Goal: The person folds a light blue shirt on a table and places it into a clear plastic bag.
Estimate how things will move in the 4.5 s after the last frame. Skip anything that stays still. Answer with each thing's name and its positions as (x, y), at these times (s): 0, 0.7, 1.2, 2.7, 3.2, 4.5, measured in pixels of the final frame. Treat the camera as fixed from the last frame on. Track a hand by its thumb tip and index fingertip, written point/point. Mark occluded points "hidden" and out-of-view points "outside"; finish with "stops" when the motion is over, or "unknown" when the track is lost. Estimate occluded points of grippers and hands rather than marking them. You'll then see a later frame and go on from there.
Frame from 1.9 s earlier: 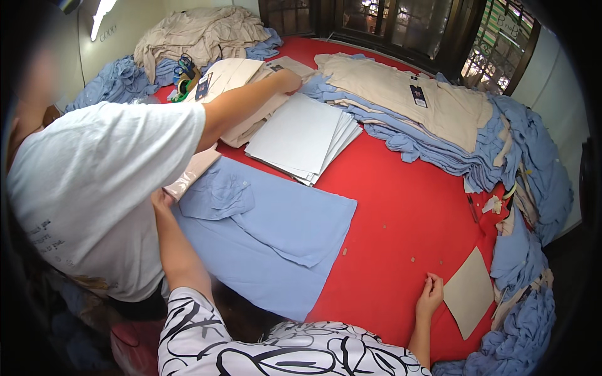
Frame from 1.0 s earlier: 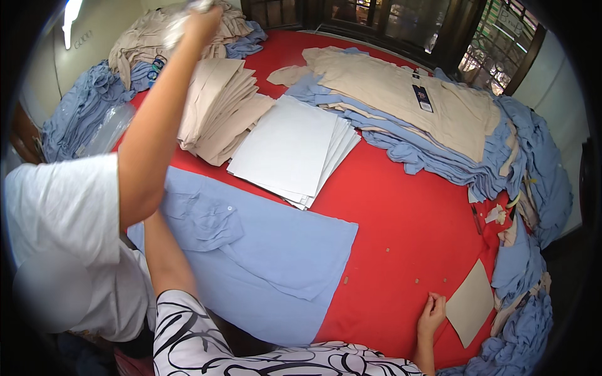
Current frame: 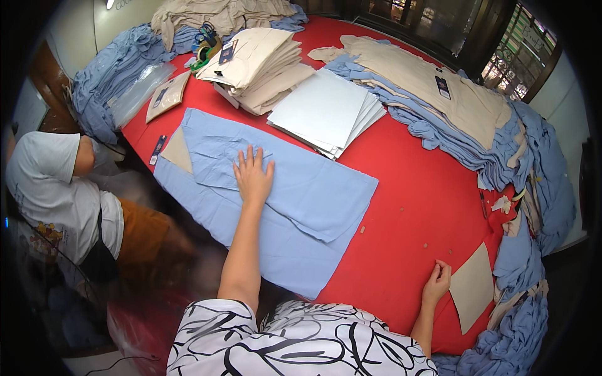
light blue shirt: (265, 200) (265, 200) (264, 199) (243, 187) (258, 185) (249, 189)
left hand: (270, 163)/(257, 149) (207, 180)/(196, 174) (197, 169)/(190, 170) (190, 164)/(183, 138) (190, 131)/(184, 129) (192, 164)/(197, 144)
right hand: (439, 265)/(438, 263) (438, 264)/(437, 262) (439, 264)/(437, 262) (254, 186)/(256, 169) (334, 204)/(350, 195) (273, 192)/(277, 176)

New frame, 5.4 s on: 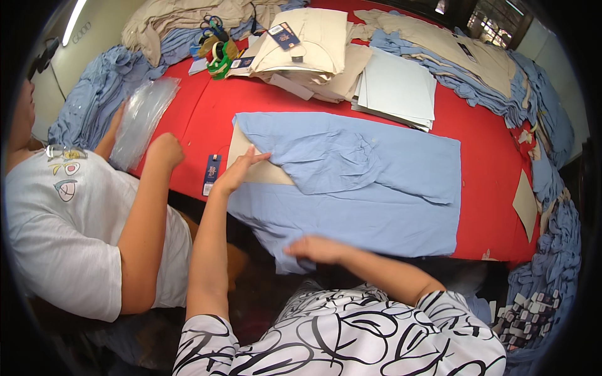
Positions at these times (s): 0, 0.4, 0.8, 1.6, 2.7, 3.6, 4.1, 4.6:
light blue shirt: (343, 183) (341, 158) (348, 151) (361, 166) (350, 167) (367, 170) (368, 171) (340, 166)
left hand: (253, 147)/(267, 155) (264, 154)/(258, 145) (254, 136)/(253, 127) (269, 150)/(265, 148) (276, 154)/(278, 144) (269, 154)/(273, 139) (403, 189)/(402, 165) (374, 173)/(366, 151)
right hand: (287, 243)/(287, 249) (360, 193)/(359, 178) (452, 204)/(455, 199) (422, 152)/(426, 142) (379, 170)/(391, 158) (409, 186)/(408, 172) (456, 174)/(463, 168) (418, 172)/(424, 170)

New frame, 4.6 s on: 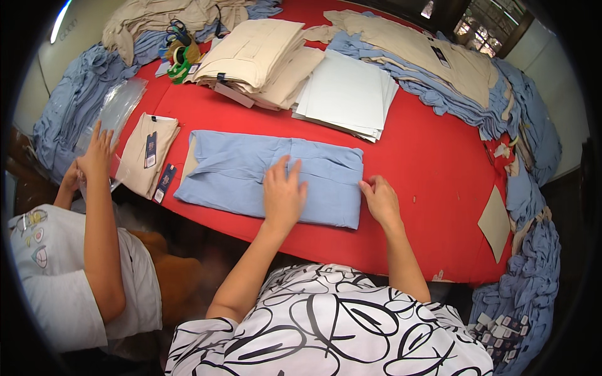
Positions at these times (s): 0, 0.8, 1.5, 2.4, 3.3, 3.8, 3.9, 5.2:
light blue shirt: (271, 177) (271, 176) (271, 180) (259, 178) (332, 174) (333, 199) (335, 206) (307, 193)
left hand: (305, 184)/(296, 162) (344, 199)/(348, 184) (304, 191)/(300, 172) (224, 171)/(195, 165) (282, 184)/(268, 175) (297, 231)/(289, 208) (280, 220)/(279, 190) (273, 147)/(266, 144)
right hand: (356, 185)/(367, 182) (355, 168)/(362, 158) (350, 176)/(362, 181) (319, 192)/(324, 179) (309, 227)/(311, 199) (381, 227)/(371, 219) (393, 201)/(382, 194) (312, 191)/(319, 175)

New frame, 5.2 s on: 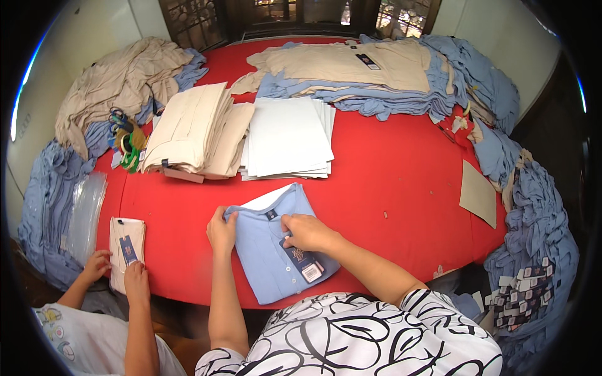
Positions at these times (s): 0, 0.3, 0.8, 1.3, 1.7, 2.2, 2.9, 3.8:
light blue shirt: (280, 246) (280, 246) (245, 234) (246, 233) (243, 234) (249, 231) (247, 230) (243, 232)
left hand: (235, 214)/(228, 213) (233, 211)/(228, 208) (204, 200)/(195, 193) (223, 236)/(211, 232) (225, 236)/(211, 230) (234, 237)/(215, 227) (236, 235)/(220, 222) (131, 196)/(112, 205)
right hand: (283, 245)/(284, 227) (281, 215)/(284, 202) (300, 345)/(277, 368) outside outside unknown

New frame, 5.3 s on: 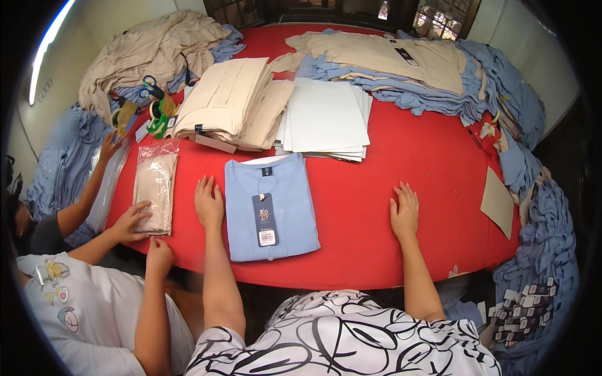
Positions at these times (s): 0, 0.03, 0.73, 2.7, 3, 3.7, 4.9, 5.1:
brown and white cardboard sheet: (498, 202) (498, 202) (498, 202) (498, 202) (498, 202) (498, 202) (482, 193) (467, 192)

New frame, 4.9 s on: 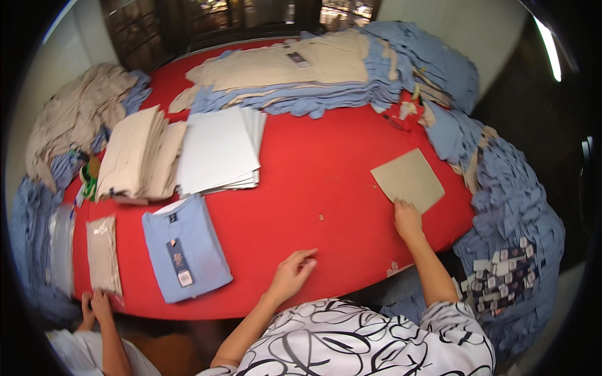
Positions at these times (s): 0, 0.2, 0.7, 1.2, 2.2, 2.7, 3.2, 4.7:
brown and white cardboard sheet: (408, 181) (372, 194) (252, 212) (296, 193) (477, 350) (456, 326) hidden hidden
left hand: (313, 262)/(313, 250) (313, 252)/(307, 235) (279, 250)/(277, 224) (306, 264)/(313, 240) (317, 269)/(325, 251) (326, 271)/(330, 253) (281, 250)/(280, 236) (154, 226)/(150, 220)
right hand: (400, 212)/(400, 200) (383, 234)/(374, 222) (328, 249)/(322, 229) (342, 221)/(343, 199) (485, 356)/(488, 353) (449, 317)/(457, 316) (309, 214)/(303, 208) (219, 206)/(218, 196)

